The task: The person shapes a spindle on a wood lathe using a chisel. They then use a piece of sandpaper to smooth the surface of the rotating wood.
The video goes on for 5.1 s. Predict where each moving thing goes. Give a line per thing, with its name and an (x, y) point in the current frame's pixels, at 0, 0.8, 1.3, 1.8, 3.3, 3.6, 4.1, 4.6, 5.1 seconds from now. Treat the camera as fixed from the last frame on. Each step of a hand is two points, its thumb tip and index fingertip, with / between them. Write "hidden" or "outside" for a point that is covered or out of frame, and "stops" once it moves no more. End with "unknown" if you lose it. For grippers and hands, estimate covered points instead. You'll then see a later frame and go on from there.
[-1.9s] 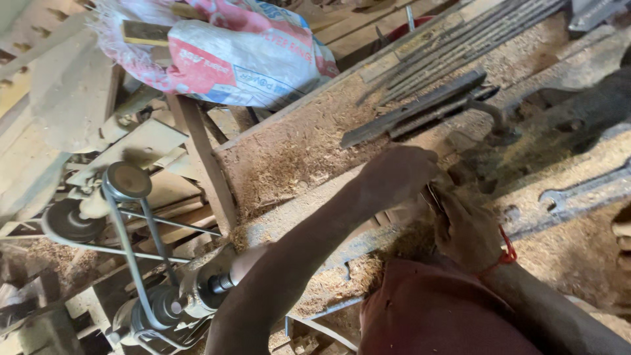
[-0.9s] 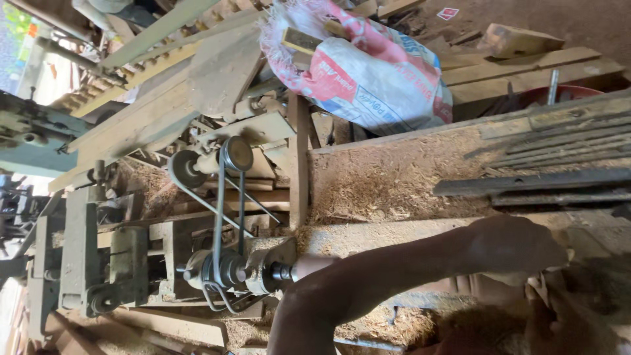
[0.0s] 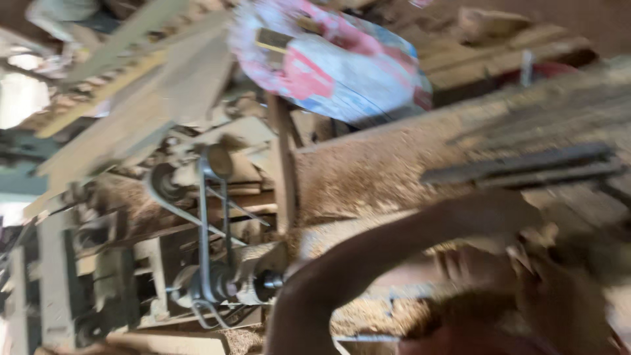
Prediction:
folded piece of sandpaper: (520, 254) (511, 260) (515, 271) (507, 264) (506, 264) (538, 271) (534, 288) (521, 282) (517, 285)
left hand: (510, 250)/(534, 230) (503, 254)/(508, 249) (506, 256)/(509, 256) (484, 248)/(516, 244) (492, 256)/(496, 251) (524, 271)/(530, 257) (524, 269)/(547, 261) (495, 271)/(510, 262) (507, 266)/(522, 261)
right hand: (511, 254)/(514, 249) (515, 273)/(519, 281) (512, 280)/(510, 266) (510, 276)/(504, 262) (505, 273)/(505, 268) (528, 281)/(523, 275) (525, 297)/(534, 291) (513, 293)/(521, 278) (509, 292)/(520, 274)

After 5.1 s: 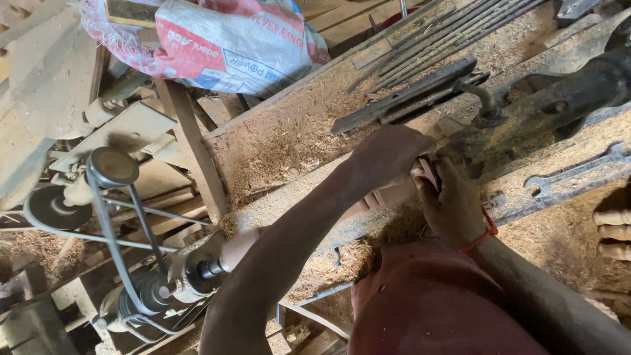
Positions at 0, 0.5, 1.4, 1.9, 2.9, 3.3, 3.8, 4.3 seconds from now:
folded piece of sandpaper: (426, 172) (427, 174) (426, 172) (426, 172) (426, 163) (433, 159) (422, 163) (418, 161)
left hand: (417, 160)/(426, 151) (414, 158)/(426, 150) (413, 153)/(425, 148) (413, 155)/(424, 151) (409, 149)/(422, 146) (419, 140)/(421, 146) (404, 158)/(414, 152) (404, 154)/(414, 149)

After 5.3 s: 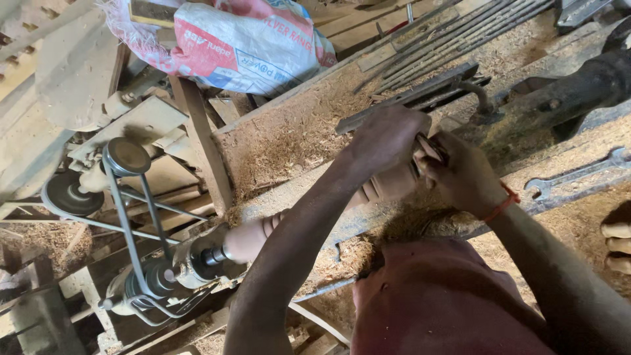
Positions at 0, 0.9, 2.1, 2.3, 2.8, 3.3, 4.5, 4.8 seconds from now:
folded piece of sandpaper: (429, 148) (438, 142) (372, 211) (372, 209) (372, 207) (372, 203) stops
left hand: (408, 132)/(417, 134) (414, 141)/(426, 116) (370, 217)/(374, 198) (365, 216)/(375, 192) (358, 208)/(372, 188) (362, 205)/(373, 186) stops
right hand: (423, 161)/(424, 156) (434, 152)/(434, 150) (386, 218)/(385, 200) (382, 216)/(381, 195) (380, 218)/(379, 190) (381, 214)/(379, 189) (379, 216)/(378, 185) (378, 219)/(378, 185)

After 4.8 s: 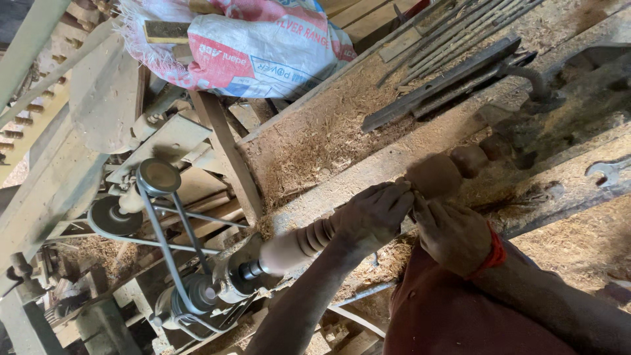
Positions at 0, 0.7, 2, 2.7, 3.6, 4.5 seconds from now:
left hand: (401, 208)/(410, 194) (417, 202)/(413, 194) (412, 204)/(411, 198) (405, 206)/(417, 199) (406, 196)/(417, 181) (407, 199)/(414, 181)
right hand: (418, 225)/(417, 191) (419, 226)/(416, 194) (420, 227)/(418, 206) (423, 221)/(420, 194) (421, 220)/(418, 188) (422, 215)/(419, 189)

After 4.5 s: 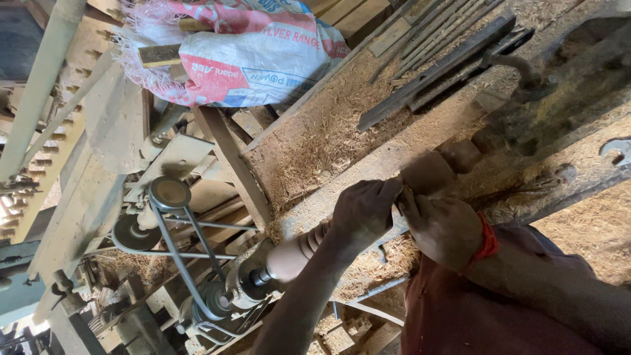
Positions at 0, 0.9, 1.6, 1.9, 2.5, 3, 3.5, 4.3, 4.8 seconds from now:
folded piece of sandpaper: (399, 204) (399, 251) (437, 300) (437, 298) (399, 213) (396, 201) (412, 203) (407, 199) (407, 196)
left hand: (394, 201)/(398, 183) (380, 243)/(393, 238) (421, 296)/(421, 274) (417, 293)/(418, 280) (380, 211)/(393, 200) (389, 204)/(388, 186) (395, 202)/(403, 179) (393, 207)/(401, 175) (398, 197)/(407, 174)
right hand: (413, 215)/(407, 188) (413, 259)/(397, 230) (460, 310)/(428, 283) (458, 300)/(431, 276) (410, 223)/(405, 198) (404, 209)/(402, 191) (415, 212)/(428, 215) (409, 203)/(419, 197) (414, 201)/(423, 196)

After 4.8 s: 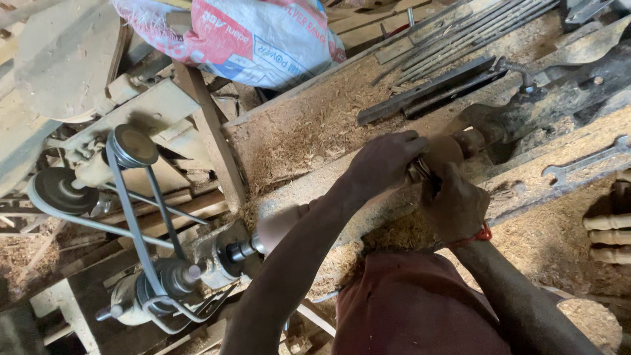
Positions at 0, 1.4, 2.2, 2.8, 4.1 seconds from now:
folded piece of sandpaper: (422, 172) (423, 173) (424, 175) (423, 174) (440, 183)
left hand: (411, 173)/(426, 150) (411, 169)/(428, 147) (414, 159)/(427, 150) (415, 156)/(429, 145) (425, 166)/(446, 154)
right hand: (428, 176)/(439, 170) (427, 186)/(437, 175) (426, 184)/(435, 176) (425, 184)/(430, 169) (441, 190)/(445, 173)

